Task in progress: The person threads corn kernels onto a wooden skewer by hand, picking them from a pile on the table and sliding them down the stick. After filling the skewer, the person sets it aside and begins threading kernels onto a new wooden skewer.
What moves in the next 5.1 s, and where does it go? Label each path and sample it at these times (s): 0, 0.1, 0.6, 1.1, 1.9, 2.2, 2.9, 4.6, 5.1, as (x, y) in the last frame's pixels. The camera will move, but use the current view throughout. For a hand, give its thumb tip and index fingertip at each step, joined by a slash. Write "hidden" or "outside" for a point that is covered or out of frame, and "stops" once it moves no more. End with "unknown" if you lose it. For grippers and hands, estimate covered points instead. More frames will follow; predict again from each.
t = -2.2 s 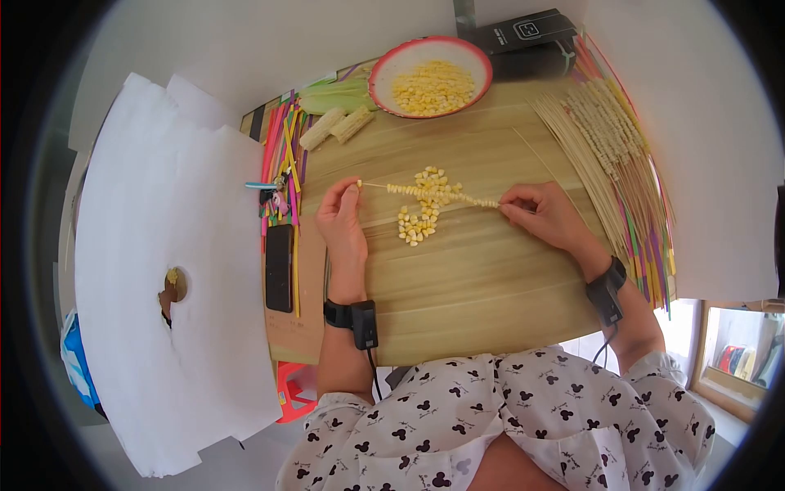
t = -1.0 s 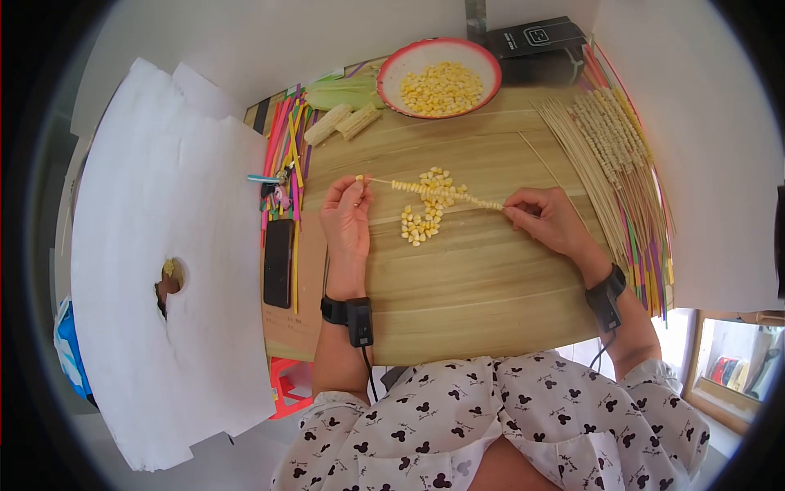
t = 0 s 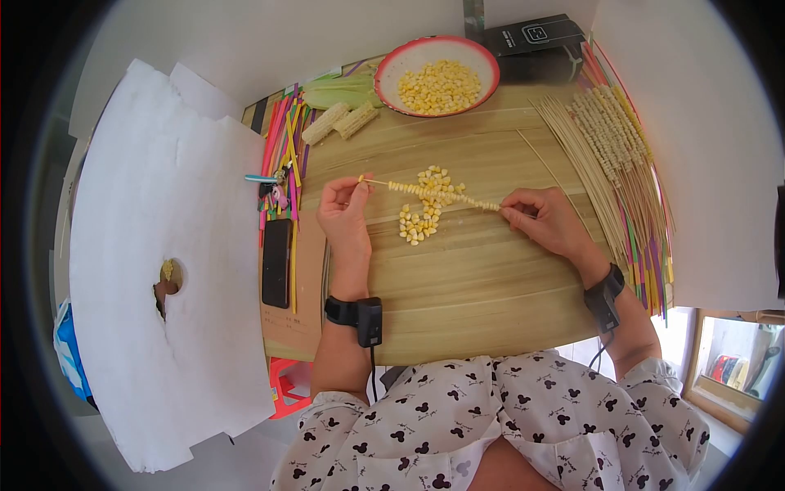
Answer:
wooden skewer with corn kernels: (442, 195) (441, 195) (441, 196) (439, 195) (440, 193) (439, 193) (442, 192) (452, 182) (452, 183)
yellow corn kernel: (361, 178) (360, 178) (362, 178) (362, 178) (366, 177) (379, 180) (389, 182) hidden hidden
left hand: (363, 184)/(356, 179) (364, 184)/(356, 179) (364, 185)/(358, 180) (354, 181)/(357, 176) (360, 183)/(362, 173) (370, 184)/(372, 175) (381, 185)/(383, 179) (408, 205)/(415, 193) (413, 206)/(413, 195)

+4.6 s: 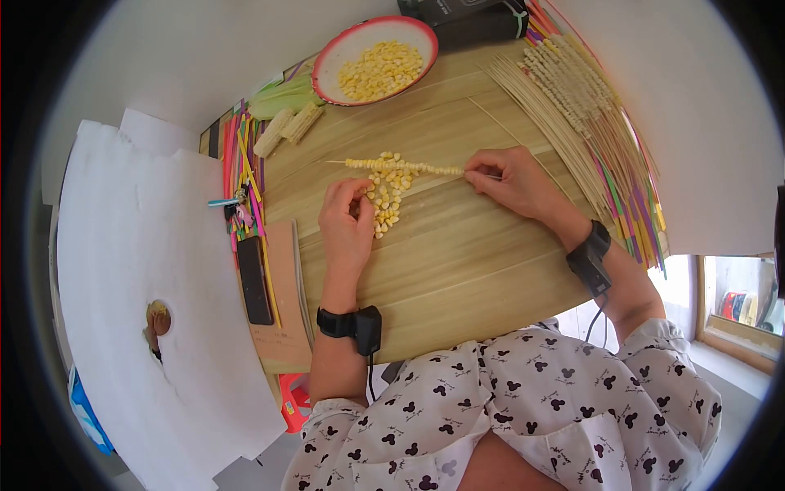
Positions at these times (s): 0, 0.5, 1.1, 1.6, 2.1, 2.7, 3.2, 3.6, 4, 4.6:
wooden skewer with corn kernels: (404, 166) (403, 166) (404, 167) (404, 167) (404, 167) (396, 180) stops
yellow corn kernel: hidden hidden hidden hidden (346, 184) (320, 182) stops
left hand: (365, 198)/(368, 185) (369, 198)/(367, 187) (369, 197)/(367, 188) (370, 199)/(369, 188) (348, 191)/(342, 181) (322, 188)/(314, 180) (320, 188)/(312, 181) (320, 188)/(312, 181) (320, 188)/(313, 184) (322, 190)/(315, 187)

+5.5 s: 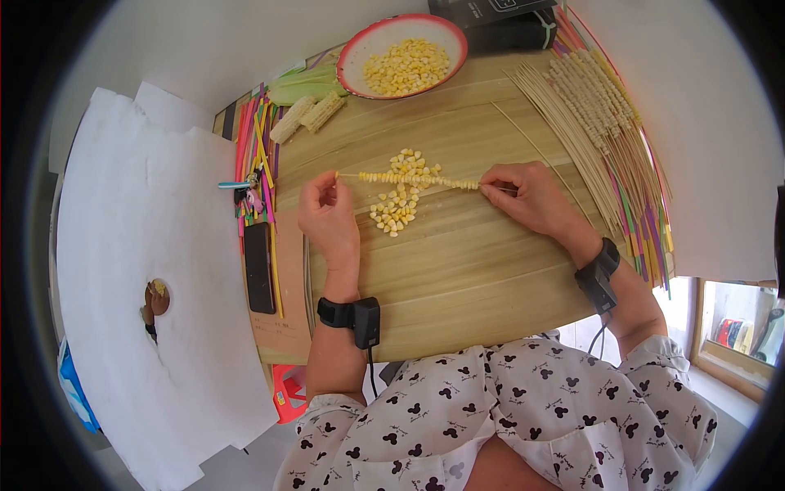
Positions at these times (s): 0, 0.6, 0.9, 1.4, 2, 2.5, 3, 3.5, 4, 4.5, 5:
wooden skewer with corn kernels: (418, 179) (418, 178) (419, 178) (419, 177) (418, 176) (418, 174) (420, 163) stops
yellow corn kernel: (337, 174) (340, 172) (341, 170) (345, 170) (360, 171) (361, 170) hidden hidden hidden hidden hidden
left hand: (338, 181)/(333, 176) (339, 180)/(335, 172) (341, 180)/(335, 170) (345, 179)/(339, 171) (358, 181)/(357, 171) (357, 180)/(355, 167) (376, 183)/(373, 164) (394, 192)/(397, 180) (382, 192)/(388, 184) (386, 193)/(387, 186) (389, 195)/(387, 187)

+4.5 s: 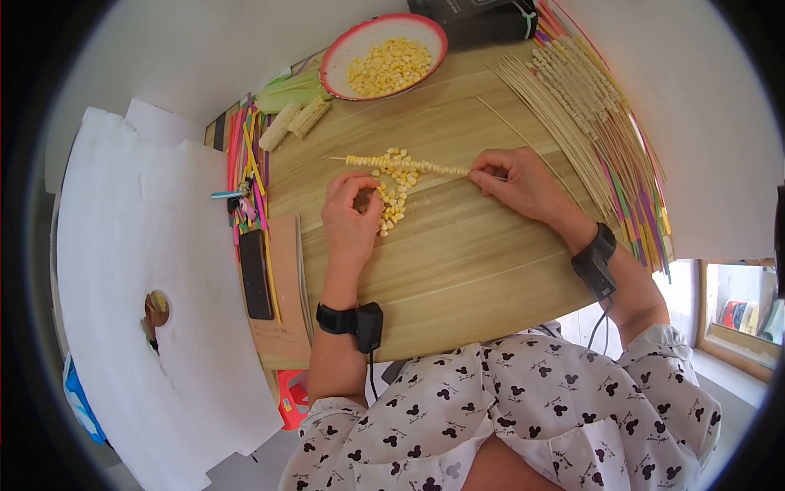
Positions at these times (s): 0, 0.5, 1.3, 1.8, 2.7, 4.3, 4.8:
wooden skewer with corn kernels: (406, 164) (406, 165) (399, 178) stops
left hand: (374, 193)/(374, 185) (377, 195)/(374, 187) (323, 180)/(316, 171) (324, 181)/(317, 173) stops

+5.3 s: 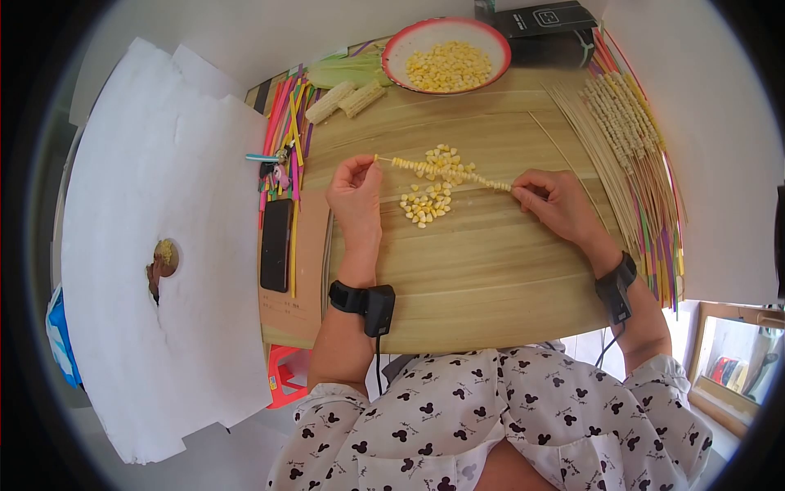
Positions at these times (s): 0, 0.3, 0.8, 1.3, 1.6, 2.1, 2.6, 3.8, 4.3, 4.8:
wooden skewer with corn kernels: (449, 173) (449, 173) (452, 172) (457, 168) (462, 157) (464, 163) (465, 158) (451, 156) stops
yellow corn kernel: (375, 157) (378, 157) (393, 159) (393, 152) hidden hidden hidden hidden hidden hidden
left hand: (376, 165)/(371, 158) (378, 165)/(373, 157) (390, 168)/(386, 157) (391, 169)/(386, 154) (407, 176)/(408, 164) (416, 180)/(420, 169) (414, 181)/(414, 174) (364, 148)/(365, 140) stops

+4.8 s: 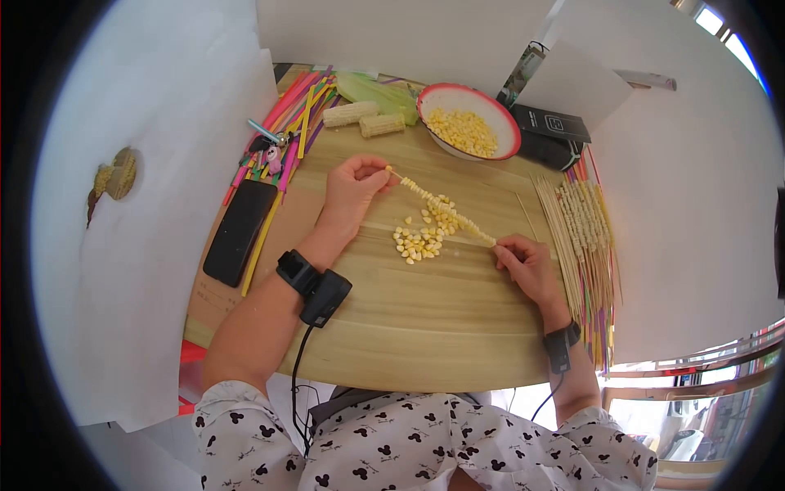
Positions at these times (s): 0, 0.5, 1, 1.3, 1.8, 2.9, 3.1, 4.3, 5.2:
yellow corn kernel: (389, 168) (388, 169) (387, 169) (388, 166) (394, 166) (409, 173) hidden hidden hidden
left hand: (387, 172)/(386, 165) (386, 173)/(385, 166) (383, 173)/(383, 168) (385, 172)/(385, 164) (386, 174)/(392, 161) (396, 189)/(405, 170) (399, 188)/(407, 167) (405, 212)/(403, 208) (389, 179)/(388, 176)

